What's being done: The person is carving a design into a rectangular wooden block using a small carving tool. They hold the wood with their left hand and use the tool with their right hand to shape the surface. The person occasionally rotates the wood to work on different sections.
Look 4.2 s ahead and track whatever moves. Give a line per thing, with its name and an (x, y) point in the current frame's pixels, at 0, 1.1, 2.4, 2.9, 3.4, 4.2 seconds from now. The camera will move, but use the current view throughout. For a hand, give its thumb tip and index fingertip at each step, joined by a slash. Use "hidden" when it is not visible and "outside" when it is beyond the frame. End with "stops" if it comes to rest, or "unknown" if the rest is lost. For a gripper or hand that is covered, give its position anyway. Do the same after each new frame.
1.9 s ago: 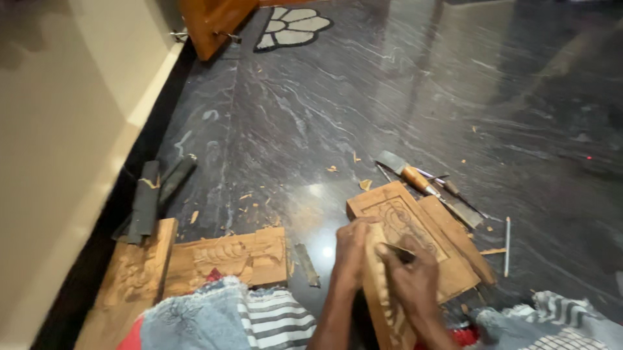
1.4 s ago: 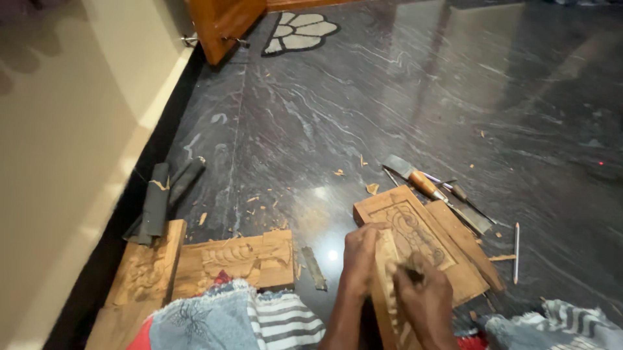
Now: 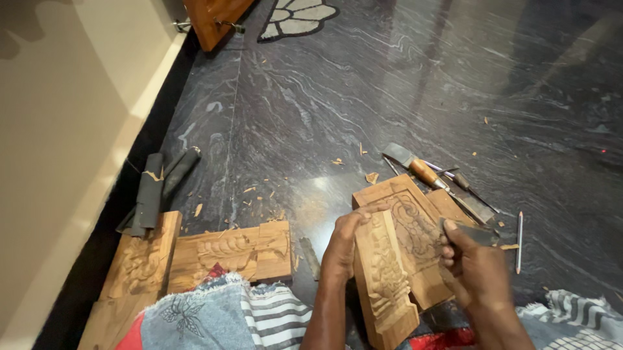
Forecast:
folded dark sandpaper piece: (473, 235) (386, 249) (409, 244) (396, 259) (398, 258) (391, 262)
left hand: (364, 217)/(387, 208) (367, 217)/(381, 212) (371, 212)/(379, 208) (375, 210)/(378, 205) (371, 213)/(374, 205) (376, 216)/(383, 215)
right hand: (451, 226)/(442, 236) (386, 255)/(392, 252) (392, 249)/(395, 252) (387, 251)/(396, 251) (387, 254)/(399, 258) (388, 252)/(395, 253)

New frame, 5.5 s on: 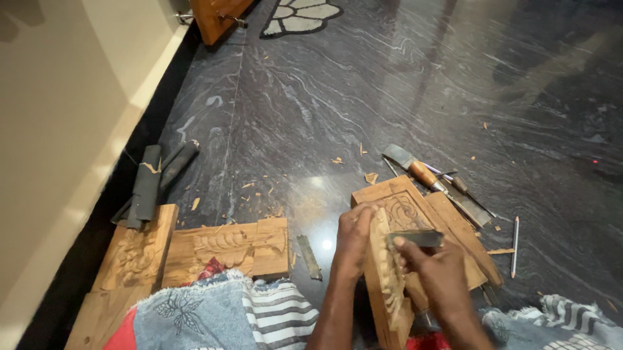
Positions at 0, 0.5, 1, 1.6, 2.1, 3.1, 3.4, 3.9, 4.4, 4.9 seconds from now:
folded dark sandpaper piece: (416, 239) (402, 240) (406, 241) (403, 245) (461, 237) (395, 250) (393, 258) (401, 241) (463, 233) (410, 243)
right hand: (399, 242)/(399, 242) (398, 246)/(399, 241) (396, 251)/(397, 251) (401, 247)/(404, 238) (433, 232)/(434, 234) (387, 251)/(403, 258) (385, 250)/(399, 254) (393, 246)/(396, 247) (440, 236)/(440, 236) (393, 249)/(397, 251)

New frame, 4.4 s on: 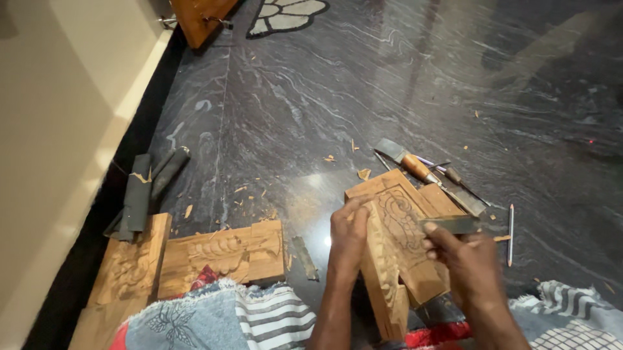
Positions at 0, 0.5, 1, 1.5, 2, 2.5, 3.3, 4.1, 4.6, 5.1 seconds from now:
light carved wooden block: (383, 272) (378, 274) (367, 271) (371, 269) (362, 262) (369, 263) (376, 270) stops
folded dark sandpaper piece: (452, 226) (399, 239) (382, 242) (386, 274) (373, 256) (381, 265) (453, 257) (434, 261) (426, 265) (400, 258)
left hand: (366, 208)/(375, 197) (365, 203)/(368, 193) (356, 207)/(362, 197) (352, 206)/(358, 199) (353, 208)/(362, 203) (354, 207)/(363, 202) (342, 207)/(359, 202) (351, 207)/(366, 201) (351, 203)/(365, 199) (355, 200)/(371, 204)
right hand: (429, 230)/(430, 230) (383, 246)/(387, 248) (375, 244)/(381, 244) (372, 260)/(376, 258) (376, 257)/(382, 256) (377, 262)/(381, 258) (432, 260)/(431, 266) (416, 267)/(411, 279) (408, 273)/(408, 274) (385, 263)/(389, 265)

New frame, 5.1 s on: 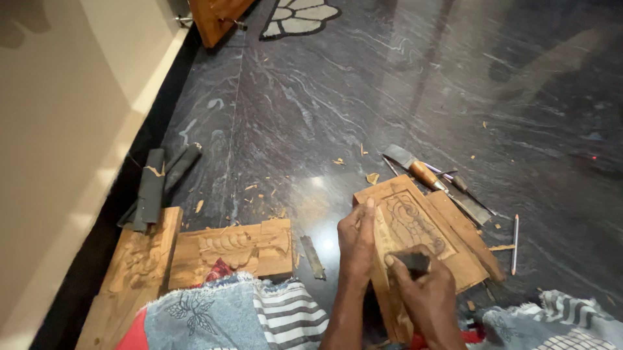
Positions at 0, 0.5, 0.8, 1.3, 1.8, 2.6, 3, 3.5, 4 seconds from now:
light carved wooden block: (386, 274) (385, 274) (387, 275) (389, 280) (421, 274) (418, 287) (422, 284) (419, 283) (424, 278)
folded dark sandpaper piece: (411, 261) (406, 273) (410, 272) (413, 250) (510, 268) (488, 269) (469, 273) (505, 259) (500, 263)
left hand: (369, 202)/(384, 206) (371, 209)/(382, 202) (374, 215)/(390, 205) (377, 207)/(399, 213) (357, 193)/(399, 197) (354, 197)/(405, 203) (386, 211)/(406, 230) (416, 238)/(421, 248) (409, 227)/(426, 239)
right hand: (396, 265)/(399, 267) (388, 261)/(393, 270) (389, 263)/(396, 267) (391, 248)/(397, 251) (489, 257)/(483, 258) (464, 262)/(448, 261) (449, 266)/(440, 264) (483, 251)/(479, 253) (483, 256)/(470, 257)

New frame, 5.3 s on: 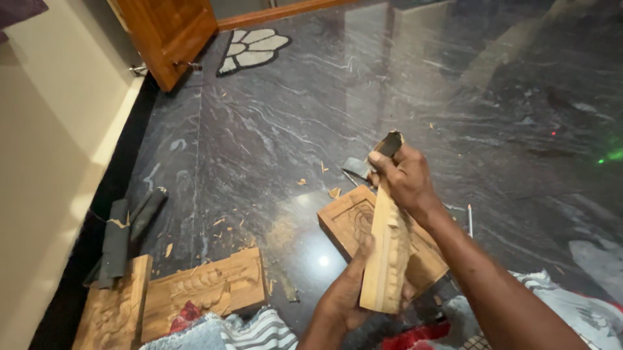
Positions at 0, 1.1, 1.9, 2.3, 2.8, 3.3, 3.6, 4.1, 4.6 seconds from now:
light carved wooden block: (386, 243) (357, 242) (359, 242) (359, 236) (364, 239) (362, 242) (366, 243) (359, 243) (357, 246)
folded dark sandpaper piece: (386, 147) (388, 261) (381, 275) (385, 253) (392, 258) (388, 265) (391, 266) (388, 274) (398, 249)
left hand: (369, 239)/(404, 261) (349, 237)/(372, 235) (350, 238)/(368, 233) (352, 237)/(370, 235) (355, 235)/(371, 234) (355, 238)/(371, 235) (355, 238)/(373, 235) (350, 237)/(370, 231) (349, 237)/(373, 240)
right hand: (377, 154)/(378, 162) (377, 269)/(384, 262) (365, 266)/(376, 245) (375, 261)/(385, 261) (377, 266)/(382, 256) (371, 264)/(380, 267) (375, 266)/(381, 256) (371, 268)/(382, 265) (381, 255)/(383, 265)

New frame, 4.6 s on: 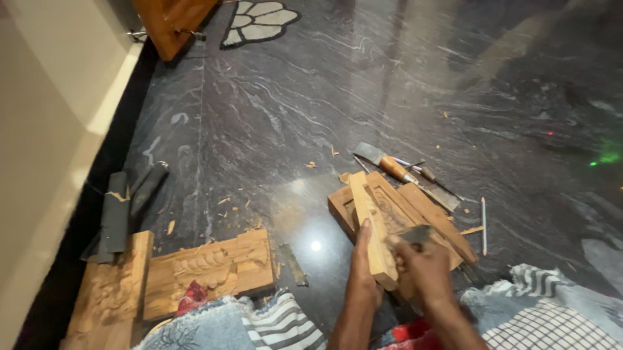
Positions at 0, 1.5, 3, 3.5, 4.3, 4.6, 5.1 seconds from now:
light carved wooden block: (373, 230) (358, 229) (363, 230) (366, 232) (374, 231) (378, 227) (365, 225)
folded dark sandpaper piece: (414, 235) (408, 244) (410, 249) (420, 243) (428, 250) (438, 244) (419, 248)
left hand: (366, 221)/(390, 225) (379, 234)/(380, 225) (384, 238)/(371, 219) (387, 238)/(367, 217) (397, 241)/(374, 216) (402, 241)/(379, 220) (385, 231)/(385, 225)
right hand: (396, 241)/(397, 251) (401, 253)/(409, 248) (399, 263)/(402, 261) (406, 255)/(416, 265) (414, 255)/(418, 265) (418, 248)/(423, 268) (402, 257)/(408, 262)

